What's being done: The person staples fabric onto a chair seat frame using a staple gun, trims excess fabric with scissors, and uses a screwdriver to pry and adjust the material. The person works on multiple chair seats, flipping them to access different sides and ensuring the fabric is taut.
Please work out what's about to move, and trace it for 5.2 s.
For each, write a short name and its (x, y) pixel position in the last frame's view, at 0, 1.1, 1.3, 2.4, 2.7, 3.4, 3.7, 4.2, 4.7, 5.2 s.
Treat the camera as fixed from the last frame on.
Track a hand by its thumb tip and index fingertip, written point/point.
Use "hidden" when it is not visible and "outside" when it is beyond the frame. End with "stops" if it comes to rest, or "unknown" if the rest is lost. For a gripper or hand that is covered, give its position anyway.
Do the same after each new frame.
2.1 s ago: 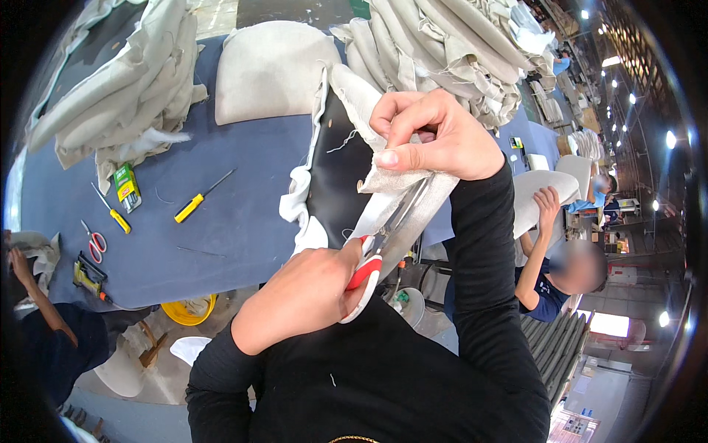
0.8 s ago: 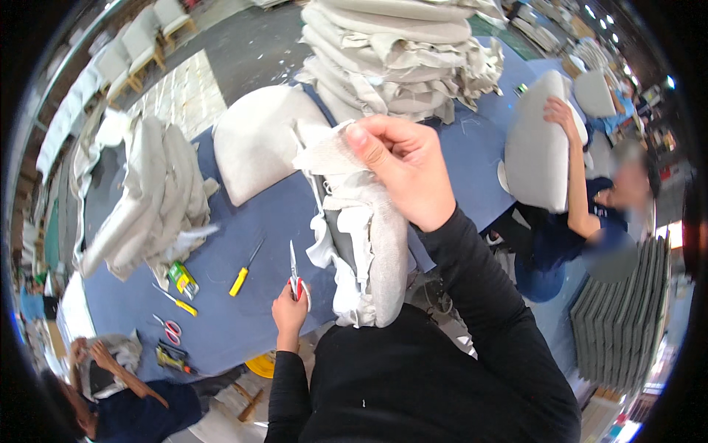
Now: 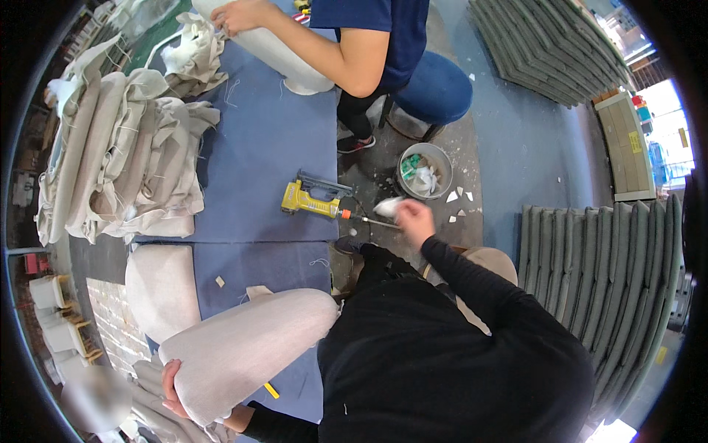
beige upholstered chair seat: (246, 352) (178, 314) (174, 315) (184, 345) (184, 333) (175, 308) (176, 305) (177, 304) (181, 301) (205, 294)
left hand: (164, 402)/(167, 361) (182, 289)/(166, 286) (189, 289)/(171, 284) (152, 310)/(136, 297) (151, 301)/(136, 288) (153, 277)/(141, 264) (157, 277)/(144, 267) (158, 275)/(144, 267) (163, 274)/(142, 262) (172, 241)/(154, 241)
right hand: (393, 210)/(397, 207) (175, 274)/(151, 247) (172, 272)/(148, 246) (168, 314)/(159, 295) (168, 302)/(168, 288) (164, 267)/(180, 263) (170, 278)/(179, 261) (173, 278)/(176, 271) (175, 265)/(184, 266) (200, 223)/(208, 228)

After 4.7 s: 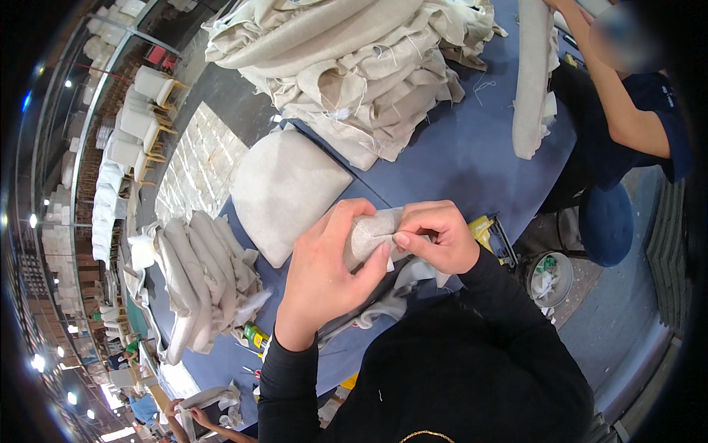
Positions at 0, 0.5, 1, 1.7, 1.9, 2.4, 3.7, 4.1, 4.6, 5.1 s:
beige upholstered chair seat: (378, 279) (391, 279) (400, 281) (431, 275) (437, 269) (428, 274) (341, 357) (353, 360) (384, 354) (401, 263)
yellow pneumatic staple gun: (489, 236) (485, 234) (482, 233) (513, 241) (519, 243) (505, 245) (478, 247) stops
left hand: (385, 244)/(369, 211) (415, 218)/(394, 198) (460, 210)/(443, 181) (461, 204)/(458, 166) (458, 206)/(459, 168) (446, 214)/(449, 163) (389, 389)/(356, 343) (359, 399)/(339, 358) (352, 379)/(344, 328) (289, 302)/(294, 282)
right hand: (395, 239)/(398, 243) (431, 210)/(430, 218) (480, 255)/(487, 226) (487, 260)/(495, 238) (490, 261)/(503, 236) (478, 262)/(488, 237) (376, 359)/(336, 300) (370, 368)/(345, 310) (404, 361)/(386, 301) (519, 226)/(508, 211)

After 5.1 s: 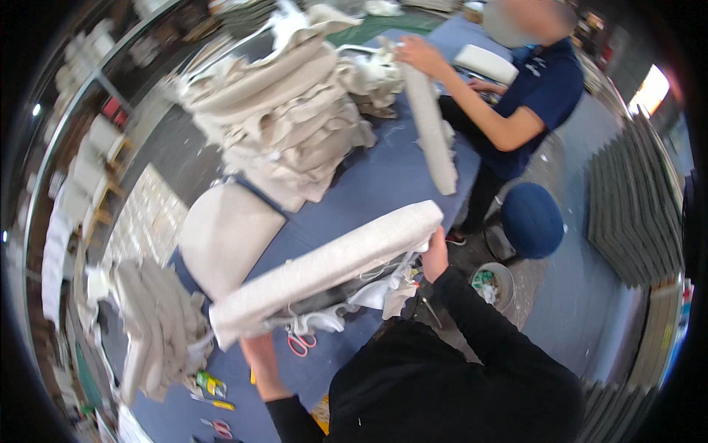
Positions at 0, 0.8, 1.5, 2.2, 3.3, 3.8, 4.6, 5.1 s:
beige upholstered chair seat: (332, 277) (324, 258) (362, 298) (308, 317) (301, 304) (302, 305) (292, 303) (288, 293)
large red and white scissors: (299, 339) (295, 337) (291, 336) (291, 381) (351, 334) (346, 325) (325, 339) (316, 337)
left hand: (235, 328)/(239, 312) (307, 274)/(274, 242) (299, 334)/(296, 339) (338, 386)/(336, 382) (376, 344)/(370, 334) (371, 338)/(366, 328) (348, 359)/(341, 355) (338, 352)/(334, 353)
right hand: (431, 228)/(420, 220) (323, 253)/(323, 223) (432, 222)/(419, 216) (332, 300)/(331, 289) (331, 282)/(320, 271) (339, 293)/(339, 286) (324, 309)/(327, 291) (317, 301)/(321, 287)

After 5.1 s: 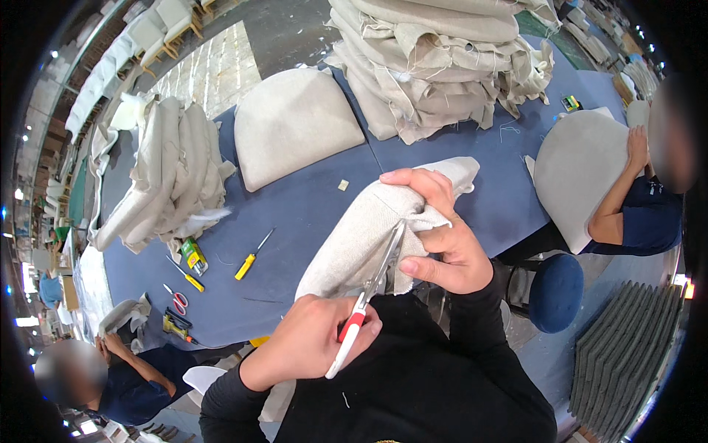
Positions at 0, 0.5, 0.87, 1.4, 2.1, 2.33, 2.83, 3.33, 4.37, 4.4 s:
beige upholstered chair seat: (365, 244) (373, 245) (362, 268) (371, 272) (414, 259) (417, 251) (428, 263) (359, 269) (331, 239) (330, 242)
large red and white scissors: (363, 305) (287, 300) (355, 340) (336, 361) hidden hidden hidden (273, 284) stops
beige fabric scrap: (427, 221) (433, 249) (434, 273) (436, 294) (493, 255) (495, 330) hidden hidden hidden hidden
left hand: (374, 330)/(366, 327) (317, 336)/(310, 339) (361, 369)/(357, 362) (340, 373)/(331, 361) (392, 265)/(371, 191) (379, 262)/(356, 187) (408, 289)/(415, 217) (398, 275)/(388, 226) (378, 268)/(361, 271) (377, 270)/(360, 273)
right hand: (400, 276)/(404, 256) (422, 291)/(411, 271) (432, 322)/(415, 300) (423, 336)/(420, 318) (500, 255)/(489, 256) (498, 318)/(486, 317) (495, 260)/(478, 221) (414, 262)/(397, 219) (392, 250)/(375, 243) (390, 252)/(375, 246)

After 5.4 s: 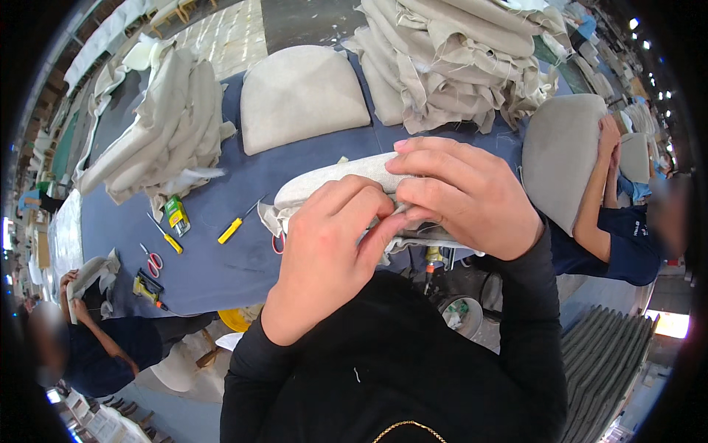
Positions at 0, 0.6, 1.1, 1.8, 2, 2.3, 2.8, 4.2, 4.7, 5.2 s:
beige upholstered chair seat: (371, 199) (370, 197) (364, 193) (377, 197) (388, 198) (398, 204) (351, 191) (344, 179) (339, 176) (358, 195)
yellow pneumatic staple gun: (437, 257) (437, 257) (437, 257) hidden hidden hidden hidden (382, 235) (388, 232) (443, 232)
left hand: (401, 220)/(385, 217) (380, 203)/(364, 197) (357, 195)/(344, 195) (366, 191)/(353, 193) (371, 197)/(355, 200) (374, 204)/(360, 188) (281, 169)/(257, 118) (308, 192)/(286, 126) (303, 202)/(275, 139) (331, 256)/(317, 197)
right hand: (408, 214)/(411, 191) (390, 188)/(384, 148) (370, 180)/(371, 132) (377, 183)/(380, 138) (383, 193)/(387, 143) (389, 203)/(391, 153) (436, 194)/(442, 179) (364, 252)/(345, 237) (384, 240)/(357, 232) (428, 242)/(446, 226)

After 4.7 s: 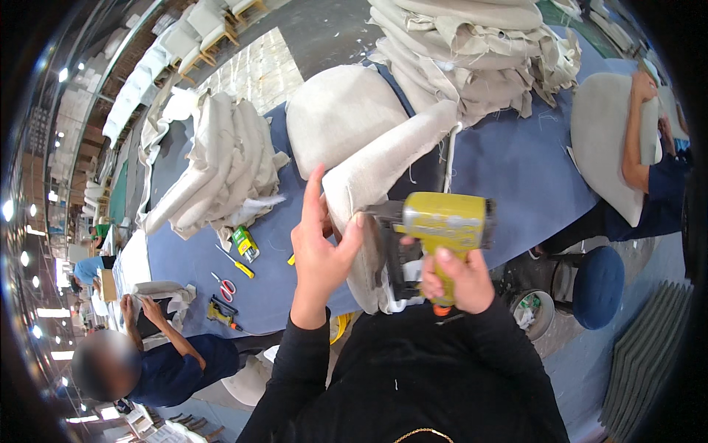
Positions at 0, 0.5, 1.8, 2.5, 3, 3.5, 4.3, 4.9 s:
beige upholstered chair seat: (385, 188) (402, 204) (478, 234) (463, 277) (419, 220) (411, 221) (406, 217) (405, 211)
yellow pneumatic staple gun: (437, 235) (505, 227) hidden hidden (502, 224) stops
left hand: (357, 217)/(321, 164) (385, 264)/(365, 212) (451, 320)/(482, 261) (403, 250)/(405, 249) (337, 239)/(327, 235) (372, 244)/(341, 215) (374, 253)/(343, 223) (376, 256)/(346, 226)
right hand: (435, 243)/(411, 238) (492, 238)/(507, 219) (486, 267)/(485, 223) (541, 221)/(551, 191) (489, 218)/(482, 214) (491, 251)/(475, 260) (475, 238)/(465, 247) (469, 170)/(454, 176)

